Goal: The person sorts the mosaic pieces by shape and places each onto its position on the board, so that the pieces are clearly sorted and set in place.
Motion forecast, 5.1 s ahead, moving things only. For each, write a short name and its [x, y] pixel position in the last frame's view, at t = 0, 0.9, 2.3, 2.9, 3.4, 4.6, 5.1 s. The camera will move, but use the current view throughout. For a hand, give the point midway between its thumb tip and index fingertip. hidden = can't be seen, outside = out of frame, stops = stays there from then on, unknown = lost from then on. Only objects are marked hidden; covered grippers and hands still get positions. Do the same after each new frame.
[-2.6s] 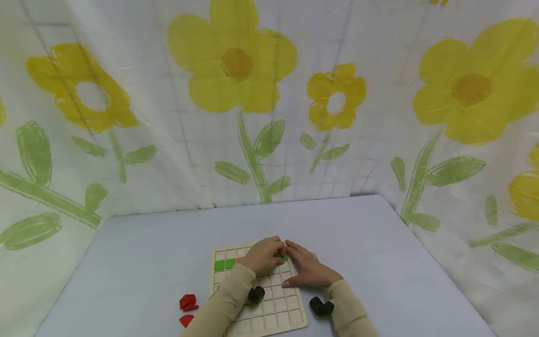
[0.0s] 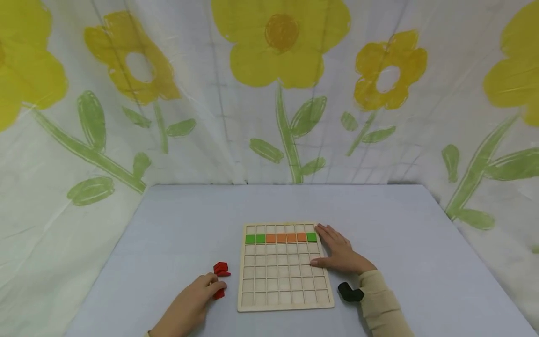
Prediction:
red quarter-circle tile: [219, 294] [234, 283] [250, 250] stops
red quarter-circle tile: [221, 266] hidden hidden hidden hidden [219, 267] [209, 261]
left hand: [217, 294] [234, 286] [248, 253] [249, 251] [247, 245] [215, 271] [206, 264]

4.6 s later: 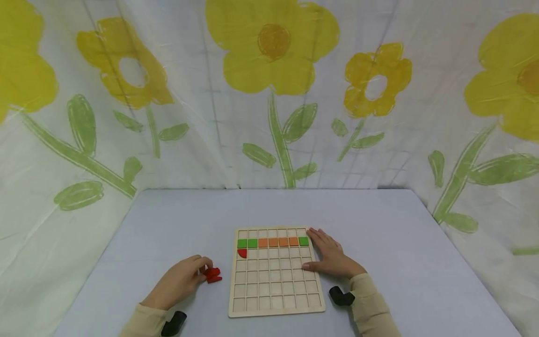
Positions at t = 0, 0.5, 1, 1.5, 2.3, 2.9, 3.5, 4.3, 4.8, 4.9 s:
red quarter-circle tile: [211, 271] [200, 266] [228, 250] [251, 254] stops
red quarter-circle tile: hidden [214, 272] [214, 272] [214, 272] [214, 272] [214, 272] [214, 272] [213, 272] [204, 274] [201, 273]
left hand: [206, 276] [197, 269] [227, 249] [249, 251] [252, 252] [249, 250] [209, 265] [208, 274] [202, 275] [199, 273]

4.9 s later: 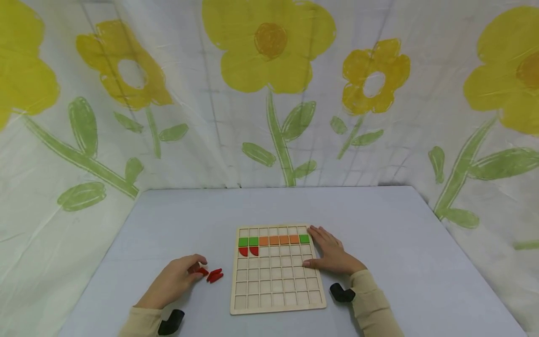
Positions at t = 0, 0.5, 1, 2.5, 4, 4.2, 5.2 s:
red quarter-circle tile: [202, 271] [215, 249] [259, 251] [266, 251] stops
red quarter-circle tile: [215, 272] [215, 272] hidden hidden [205, 263] [216, 256] [274, 252]
left hand: [200, 271] [215, 250] [257, 248] [261, 244] [201, 266] [211, 260] [269, 250]

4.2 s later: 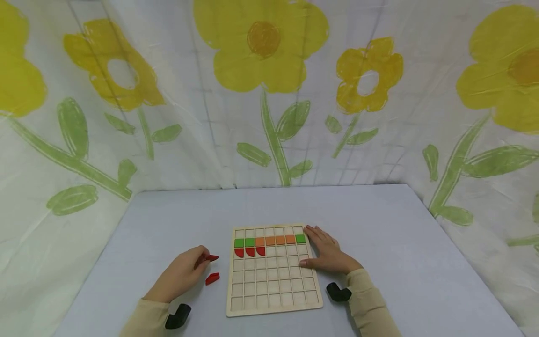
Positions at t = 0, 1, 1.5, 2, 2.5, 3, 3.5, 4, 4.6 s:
red quarter-circle tile: [211, 257] [270, 252] stops
red quarter-circle tile: [212, 277] hidden hidden hidden hidden [211, 276] [210, 278] [201, 272] [254, 252]
left hand: [206, 262] [265, 251] [266, 250] [267, 249] [232, 258] [208, 283] [208, 285] [199, 277] [253, 252]

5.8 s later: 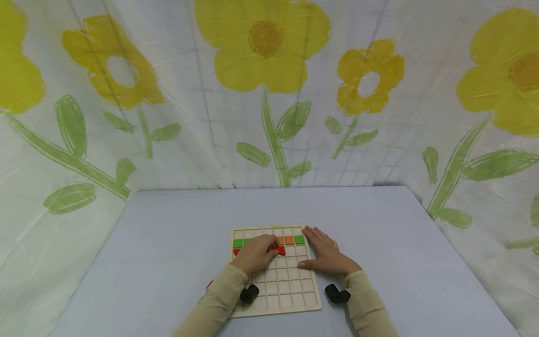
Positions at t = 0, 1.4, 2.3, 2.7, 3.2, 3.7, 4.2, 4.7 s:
red quarter-circle tile: [209, 285] [209, 285] [215, 271] [239, 254] [268, 247] [283, 251] [285, 250] hidden
left hand: [276, 249] [216, 258] [213, 272] [237, 256] [265, 247] [283, 250] [282, 248] unknown

